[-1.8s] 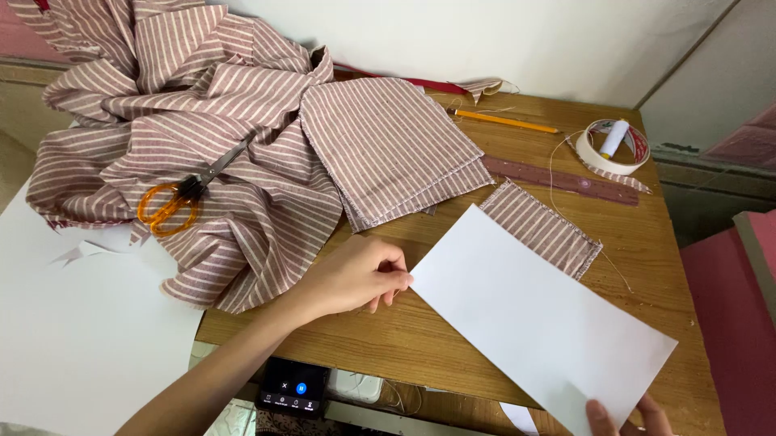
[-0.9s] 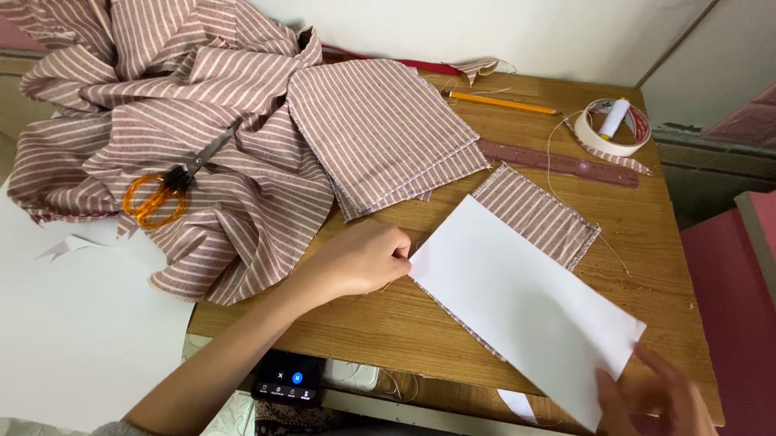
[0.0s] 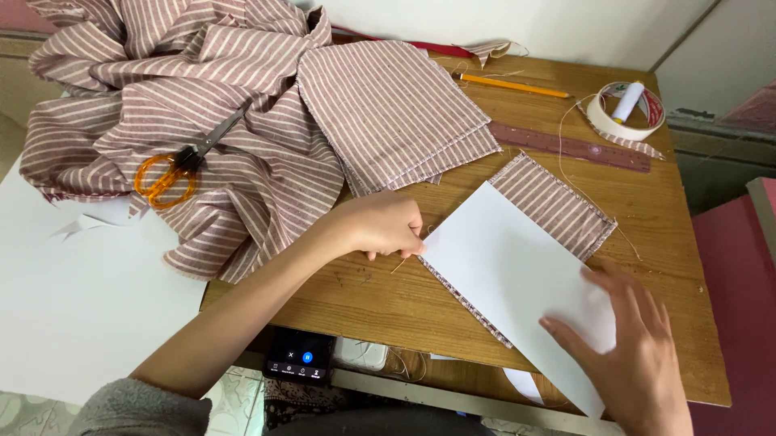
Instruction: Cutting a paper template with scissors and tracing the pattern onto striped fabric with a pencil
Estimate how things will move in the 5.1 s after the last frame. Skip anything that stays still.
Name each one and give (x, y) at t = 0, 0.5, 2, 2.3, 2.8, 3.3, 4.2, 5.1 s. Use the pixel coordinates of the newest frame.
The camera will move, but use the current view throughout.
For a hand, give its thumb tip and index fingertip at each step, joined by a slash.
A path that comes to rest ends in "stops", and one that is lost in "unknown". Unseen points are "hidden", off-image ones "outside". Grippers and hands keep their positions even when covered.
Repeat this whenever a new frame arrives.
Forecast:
white paper template: (521, 281) (518, 286) (532, 310) (535, 311) (534, 310) (534, 311) (536, 311) (541, 299)
orange-handled scissors: (186, 161) (186, 161) (186, 161) (186, 161) (186, 161) (186, 161) (193, 162) (415, 423)
left hand: (418, 251)/(400, 260) (423, 252)/(398, 261) (423, 250)/(400, 253) (424, 246)/(400, 259) (429, 251)/(402, 264) (406, 236)/(403, 243) (174, 190)/(177, 170) outside
right hand: (547, 326)/(585, 277) (534, 323)/(588, 249) (567, 269)/(570, 299) (574, 276)/(579, 293) (571, 275)/(579, 295) (573, 279)/(584, 300) (573, 276)/(582, 302) (572, 271)/(583, 290)

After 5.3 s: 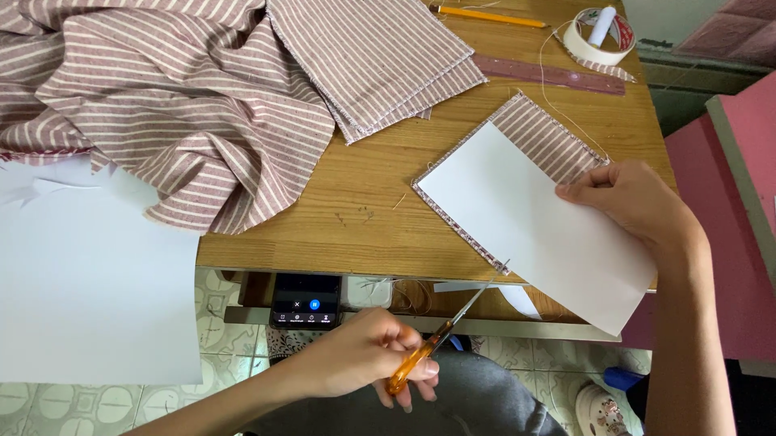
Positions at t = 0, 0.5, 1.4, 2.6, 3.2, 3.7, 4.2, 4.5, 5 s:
white paper template: (530, 223) (528, 226) (511, 219) (459, 199) (455, 201) (431, 205) (401, 206) (400, 205) (398, 198)
orange-handled scissors: (436, 337) (444, 331) (449, 325) (406, 307) (400, 306) (405, 301) (408, 320) (404, 317) (402, 304)
left hand: (438, 369)/(417, 388) (443, 363)/(434, 377) (439, 366)/(420, 329) (394, 335)/(371, 347) (386, 332)/(370, 342) (397, 334)/(390, 325) (400, 336)/(382, 331) (395, 334)/(378, 341) (385, 321)/(390, 326)
right hand: (557, 190)/(570, 209) (555, 190)/(569, 212) (588, 198)/(592, 209) (543, 179)/(551, 199) (539, 180)/(547, 196) (517, 190)/(524, 209) (501, 200)/(510, 218) (514, 192)/(518, 224) (508, 187)/(515, 221)

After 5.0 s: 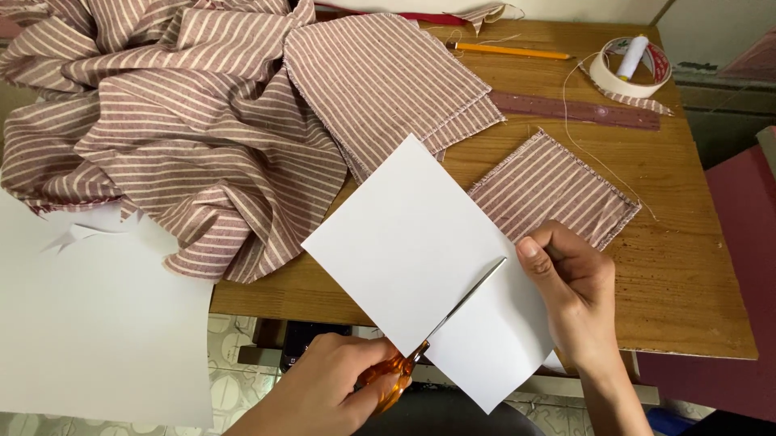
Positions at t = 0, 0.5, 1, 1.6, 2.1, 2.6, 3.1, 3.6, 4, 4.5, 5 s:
white paper template: (410, 245) (419, 240) (420, 246) (414, 247) (398, 259) (398, 259) (398, 259) (398, 259) (396, 259) (484, 281) (514, 255)
white rectangular paper offcut: hidden hidden hidden hidden (520, 312) (498, 371) (493, 372) (516, 385) (511, 372) (517, 374) (517, 374)
orange-handled scissors: (412, 357) (413, 335) (419, 340) (423, 335) (374, 268) (370, 218) (370, 218) (370, 218) (370, 218) (404, 229) (306, 196)
left hand: (392, 377)/(399, 382) (399, 372)/(381, 382) (419, 379)/(386, 394) (425, 367)/(406, 388) (367, 302)/(375, 268) (470, 360)/(424, 382) (465, 374)/(457, 402) (479, 413)/(493, 394) (475, 410)/(491, 399) (401, 276)/(382, 225) (288, 227)/(291, 203)
right hand: (524, 242)/(532, 278) (506, 256)/(504, 268) (510, 256)/(512, 267) (503, 262)/(505, 276) (555, 244)/(549, 255) (518, 278)/(516, 284) (657, 249)/(628, 266) (474, 269)/(475, 244) (419, 272)/(449, 215) (548, 254)/(544, 241) (570, 250)/(571, 234)

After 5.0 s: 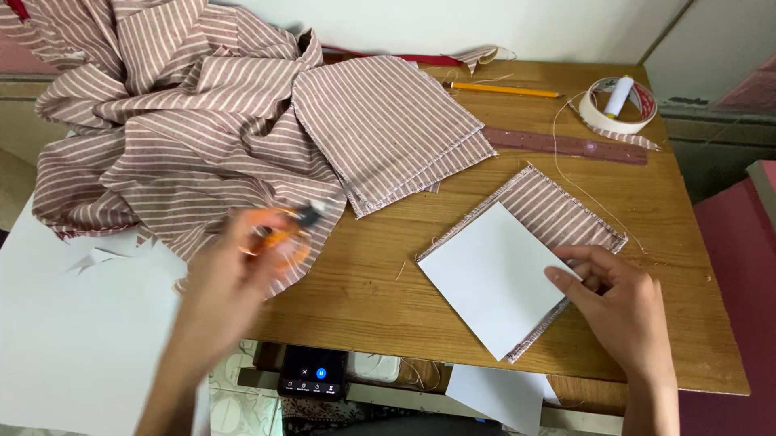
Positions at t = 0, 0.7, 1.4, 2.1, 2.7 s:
orange-handled scissors: (301, 220) (245, 214) stops
left hand: (281, 249)/(286, 227) (465, 361)/(485, 312) stops
right hand: (550, 275)/(552, 259) (554, 266)/(556, 250) (531, 291)/(558, 253) (528, 292)/(561, 251) (562, 282)/(561, 269)

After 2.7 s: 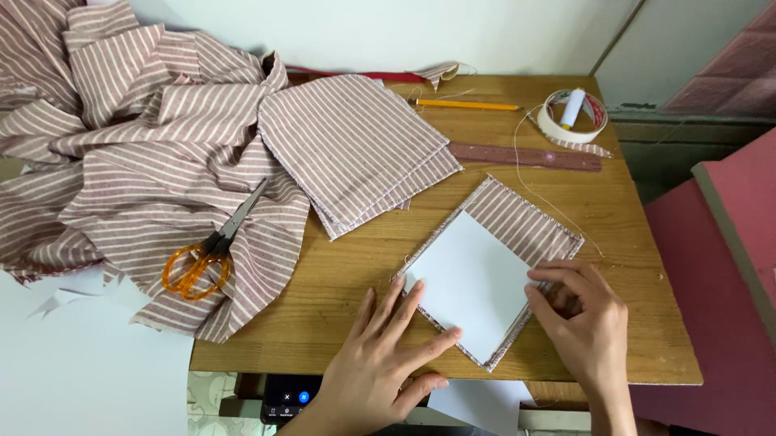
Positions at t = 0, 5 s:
white paper template: (473, 283) (472, 249)
left hand: (446, 380)/(462, 330) outside

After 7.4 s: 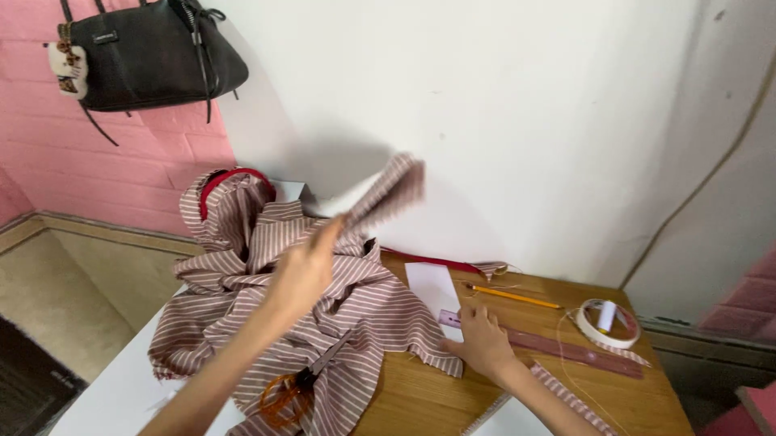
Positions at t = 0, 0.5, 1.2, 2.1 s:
stack of rounded striped fabric pieces: (378, 196) (401, 287) (394, 297) (394, 297)
large crumpled striped fabric: (273, 309) (273, 309) (258, 304) (255, 286)
left hand: (330, 246)/(345, 213) (392, 350)/(395, 328) (201, 345)/(189, 356) (207, 334)/(200, 350)
right hand: (442, 343)/(464, 313) (436, 370)/(440, 336) outside/(282, 410) (272, 382)/(260, 347)

